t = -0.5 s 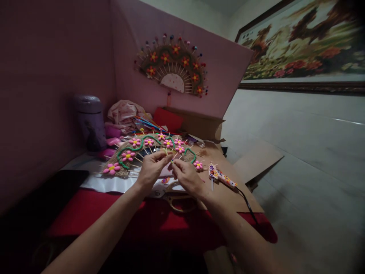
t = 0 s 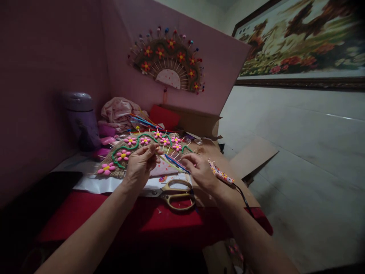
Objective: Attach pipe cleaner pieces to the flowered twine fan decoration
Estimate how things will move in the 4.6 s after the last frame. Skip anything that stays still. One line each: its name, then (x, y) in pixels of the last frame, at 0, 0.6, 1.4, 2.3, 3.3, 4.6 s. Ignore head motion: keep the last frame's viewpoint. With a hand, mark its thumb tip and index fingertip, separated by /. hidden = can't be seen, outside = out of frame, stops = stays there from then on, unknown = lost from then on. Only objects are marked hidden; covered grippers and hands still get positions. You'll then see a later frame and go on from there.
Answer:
yellow-green pipe cleaner: (160, 149) (163, 150) (169, 146) (179, 145) (185, 145) (182, 145)
left hand: (158, 146)/(159, 146) (163, 149)/(160, 150) (161, 151)/(160, 149) (166, 155)/(163, 157) (169, 156)/(168, 157) (169, 155)/(167, 157)
right hand: (184, 159)/(181, 161) (220, 171)/(218, 167) (162, 152)/(163, 152) (168, 153)/(167, 157) stops

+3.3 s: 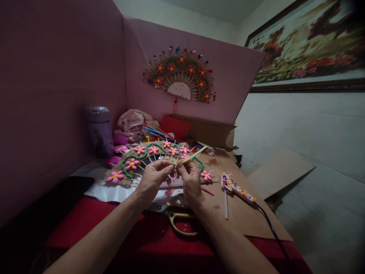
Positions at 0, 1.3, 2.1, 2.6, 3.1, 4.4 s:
yellow-green pipe cleaner: (191, 157) (188, 157) (190, 159) (183, 155) (188, 154) (184, 159)
left hand: (176, 167)/(175, 168) (175, 166)/(173, 168) (174, 165)/(172, 168) (176, 171)/(173, 174) (175, 167)/(175, 169) (176, 173)/(172, 176)
right hand: (178, 162)/(178, 167) (176, 164)/(176, 167) (174, 165)/(175, 167) (176, 165)/(176, 167) (176, 163)/(178, 167) (172, 168)/(174, 168)

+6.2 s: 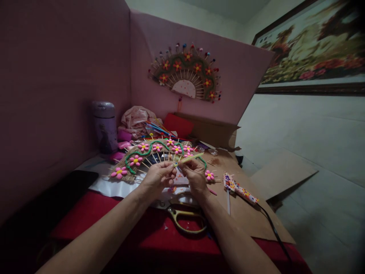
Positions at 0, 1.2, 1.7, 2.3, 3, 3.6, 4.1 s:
yellow-green pipe cleaner: (189, 158) (186, 157) (186, 159) (183, 161) (180, 158) (177, 163) (175, 166)
right hand: (179, 163)/(182, 167) (179, 163)/(184, 167) (182, 161)/(185, 166) (179, 164)/(181, 168) (184, 160)/(187, 161) (180, 166)/(173, 168) (181, 167)/(175, 169)

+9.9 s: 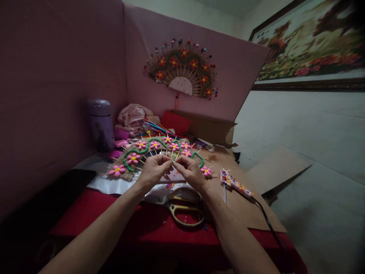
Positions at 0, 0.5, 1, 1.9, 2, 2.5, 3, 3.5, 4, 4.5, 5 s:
left hand: (176, 161)/(173, 165) (174, 162)/(174, 164) (175, 162)/(174, 164) (176, 170)/(172, 172) (178, 169)/(173, 170) (175, 161)/(174, 162) (174, 162)/(174, 164) (174, 162)/(173, 165) (175, 163)/(174, 166) (177, 162)/(174, 165) (178, 164)/(177, 169)

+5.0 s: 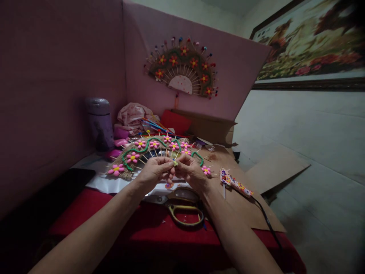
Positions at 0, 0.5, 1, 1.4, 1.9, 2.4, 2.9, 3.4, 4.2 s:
left hand: (177, 164)/(176, 168) (178, 163)/(175, 167) (177, 161)/(174, 164) (173, 161)/(172, 163) (172, 162)/(172, 164) (172, 162)/(173, 164) (173, 163)/(173, 164) (169, 166)/(173, 167) (169, 167)/(171, 171)
right hand: (177, 162)/(180, 165) (172, 162)/(178, 164) (175, 160)/(176, 163) (172, 163)/(172, 165) (173, 161)/(172, 165) (173, 163)/(172, 168) (173, 164)/(172, 170) stops

